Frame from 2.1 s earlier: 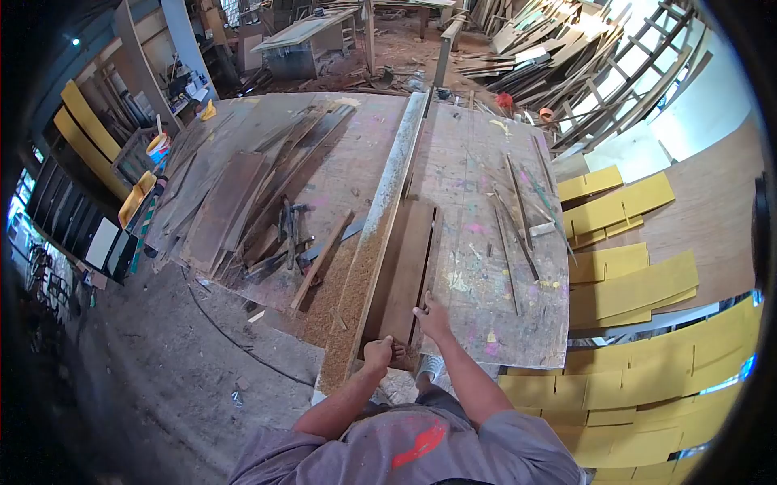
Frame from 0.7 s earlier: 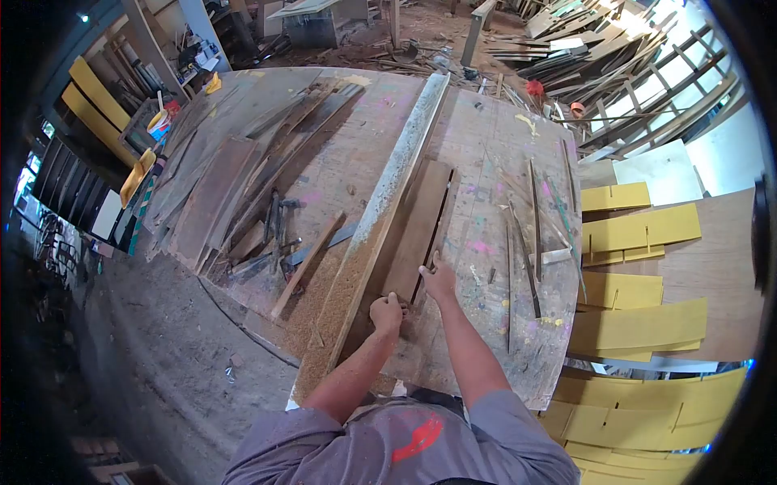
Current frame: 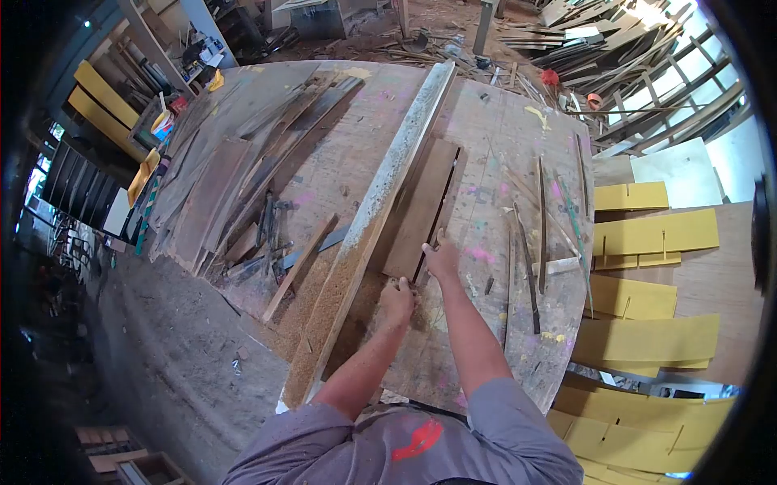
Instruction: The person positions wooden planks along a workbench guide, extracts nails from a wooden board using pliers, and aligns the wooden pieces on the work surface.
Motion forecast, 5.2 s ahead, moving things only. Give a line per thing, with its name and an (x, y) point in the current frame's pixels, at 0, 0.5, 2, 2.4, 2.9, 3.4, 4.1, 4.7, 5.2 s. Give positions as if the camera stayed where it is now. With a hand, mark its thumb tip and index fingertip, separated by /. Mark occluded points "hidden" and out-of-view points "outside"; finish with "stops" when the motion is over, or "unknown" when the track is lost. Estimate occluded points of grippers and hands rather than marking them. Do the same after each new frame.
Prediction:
brown wooden board with a long dark slot: (424, 210) (432, 195) (463, 233) (406, 315) (366, 333) (375, 311) (397, 263) (412, 230) (422, 211)
left hand: (402, 276)/(409, 287) (409, 258)/(412, 271) (433, 300)/(435, 312) (371, 386)/(372, 393) (344, 396)/(350, 402) (353, 373)/(357, 382) (371, 331)/(375, 339) (385, 296)/(390, 305) (398, 277)/(403, 286)
right hand: (424, 247)/(442, 231) (430, 232)/(447, 217) (461, 276)/(470, 273) (403, 367)/(428, 343) (366, 368)/(393, 345) (374, 346)/(402, 321) (394, 299)/(418, 277) (410, 261)/(432, 241) (419, 239)/(439, 221)

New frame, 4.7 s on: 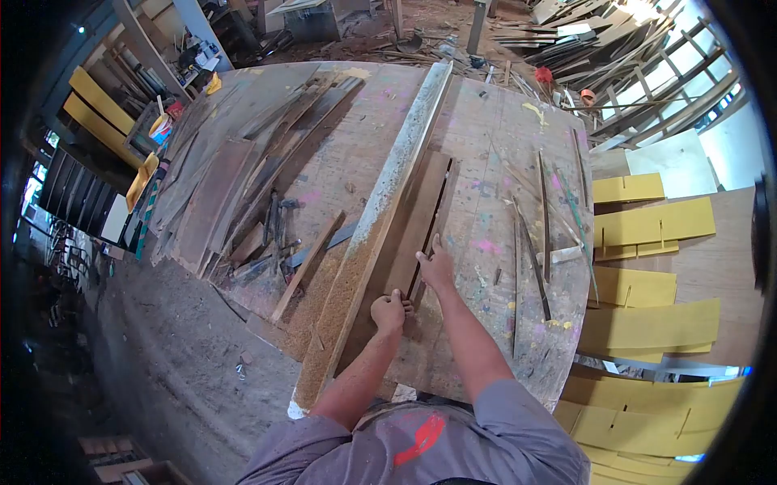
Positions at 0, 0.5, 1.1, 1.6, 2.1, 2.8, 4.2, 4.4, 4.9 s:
brown wooden board with a long dark slot: (420, 224) (429, 205) (435, 189) (444, 168) (449, 157) (403, 316) (393, 273) (402, 258) (416, 230)
left hand: (396, 290)/(401, 299) (408, 271)/(413, 279) (416, 250)/(420, 258) (423, 227)/(427, 234) (440, 212)/(444, 220) (393, 396)/(398, 403) (376, 344)/(378, 351) (381, 330)/(384, 336) (393, 298)/(395, 305)
right hand: (420, 254)/(440, 234) (428, 232)/(446, 215) (434, 214)/(451, 199) (441, 190)/(456, 179) (454, 180)/(464, 171) (410, 360)/(422, 343) (396, 305)/(410, 290) (404, 289)/(416, 274) (412, 260)/(425, 246)

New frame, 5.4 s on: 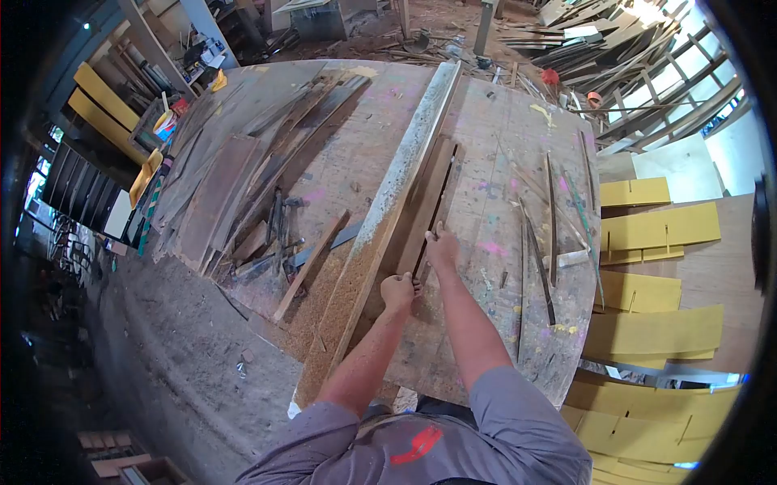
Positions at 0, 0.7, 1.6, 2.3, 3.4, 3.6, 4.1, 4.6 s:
brown wooden board with a long dark slot: (429, 207) (437, 194) (447, 161) (461, 227) (380, 306) (385, 297) (400, 267) (414, 238)
left hand: (409, 272)/(412, 279) (415, 262)/(417, 264) (431, 219)/(433, 223) (442, 301)/(446, 308) (363, 375)/(367, 379) (366, 369)/(369, 373) (377, 341)/(380, 345) (389, 312)/(391, 316)
right hand: (427, 234)/(439, 223) (434, 218)/(446, 206) (447, 181)/(457, 173) (459, 258)/(469, 247) (379, 338)/(393, 324) (382, 331)/(396, 317) (394, 300)/(407, 287) (406, 270)/(418, 257)

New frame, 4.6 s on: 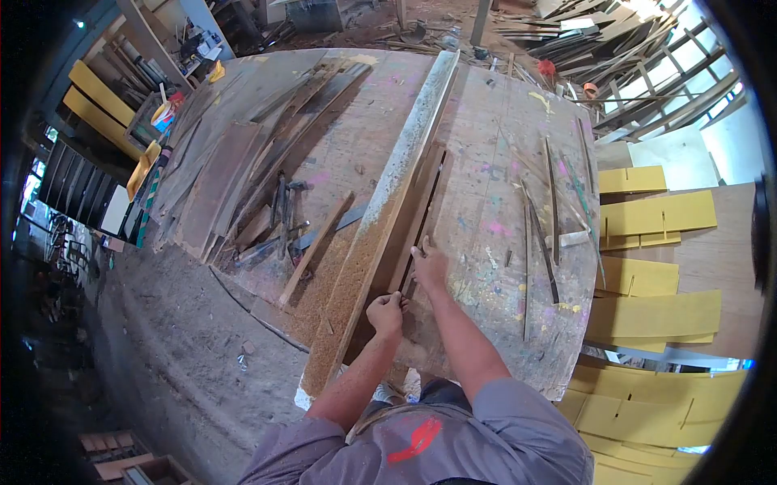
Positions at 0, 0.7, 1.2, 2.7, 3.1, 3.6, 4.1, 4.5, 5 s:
brown wooden board with a long dark slot: (420, 217) (428, 192) (432, 188) (437, 174) (442, 160) (446, 147) (446, 137) (462, 156) (411, 294)
narrow wooden push stick: (317, 247) (317, 247) (319, 240) (372, 278) (379, 262) (387, 244) (394, 229) (385, 243) (344, 311)
left hand: (397, 292)/(399, 296) (409, 258)/(412, 264) (309, 261)/(299, 255) (361, 321)/(355, 304) (371, 300)/(364, 285) (383, 279)/(376, 266) (389, 260)/(381, 248) (377, 276)/(370, 259) (326, 362)/(321, 345)
right hand: (414, 249)/(424, 237) (424, 220)/(435, 209) (427, 214)/(437, 203) (431, 199)/(440, 190) (436, 183)/(445, 175) (440, 172)/(449, 164) (443, 161)/(451, 155) (463, 175)/(471, 165) (414, 330)/(426, 314)

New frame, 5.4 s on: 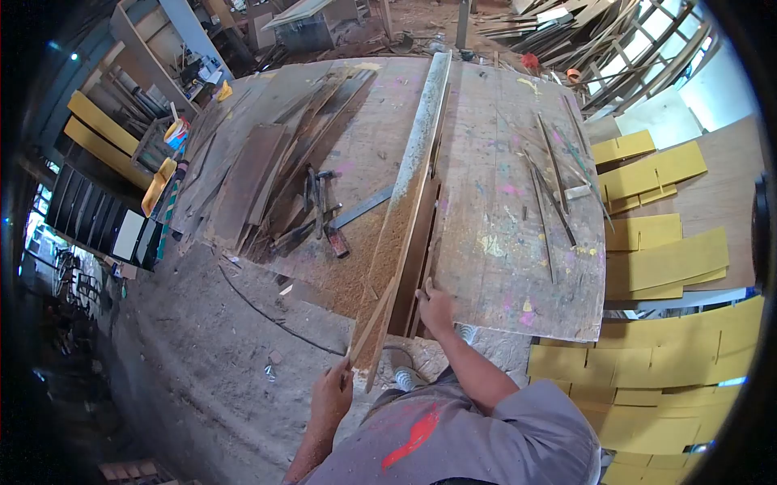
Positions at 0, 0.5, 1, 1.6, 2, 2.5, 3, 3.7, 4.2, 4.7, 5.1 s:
brown wooden board with a long dark slot: (419, 257) (424, 245) (427, 232) (430, 214) (436, 196) (442, 179) (444, 171) (448, 155) (454, 140) (455, 130) (456, 123)
narrow wooden push stick: (370, 323) (371, 336) (377, 343) (388, 322) (396, 297) (403, 283) (409, 261) (414, 241) (422, 220) (428, 203) (431, 188)
left hand: (351, 376)/(347, 361) (348, 388)/(345, 373) (357, 388)/(354, 375) (373, 372)/(368, 358) (385, 346)/(379, 331) (392, 329)/(386, 314) (399, 308)/(392, 295) (406, 284)/(400, 271) (418, 259)/(411, 248) (424, 240)/(415, 230) (429, 223)/(419, 214)
right hand: (418, 292)/(428, 278) (423, 270)/(432, 257) (425, 259)/(435, 248) (429, 240)/(439, 229) (434, 217)/(442, 208) (434, 219)/(442, 206) (435, 215)/(442, 206) (441, 197)/(444, 192) (445, 182)/(445, 181) (447, 170)/(447, 169) (449, 161)/(448, 158)

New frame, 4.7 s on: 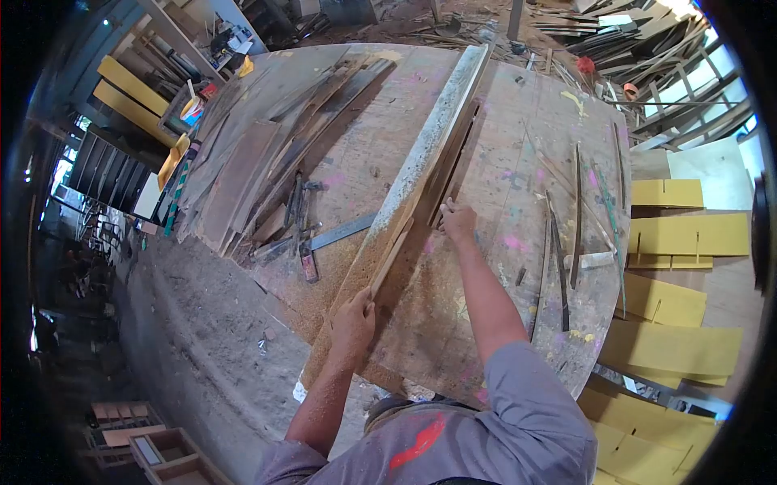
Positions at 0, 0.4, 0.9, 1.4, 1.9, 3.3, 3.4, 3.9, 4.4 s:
brown wooden board with a long dark slot: (454, 162) (458, 152) (464, 140) (479, 216) (394, 315) (390, 279) (393, 274) (401, 255) (404, 245)
narrow wooden push stick: (390, 261) (398, 243) (405, 218) (362, 279) (324, 344) (316, 386) (317, 386) (328, 367) (337, 350)
left hand: (373, 305)/(368, 290) (383, 287)/(377, 272) (386, 261)/(383, 245) (343, 323)/(337, 305) (306, 383)/(303, 367) (298, 422)/(297, 407) (298, 421)/(297, 407) (309, 406)/(308, 390) (317, 390)/(317, 374)
right hand: (443, 204)/(445, 201) (449, 191)/(451, 186) (453, 176)/(462, 169) (469, 265)/(482, 242) (374, 367)/(394, 344) (377, 321)/(395, 300) (379, 316)/(395, 297) (388, 296)/(406, 277) (402, 272)/(420, 251)

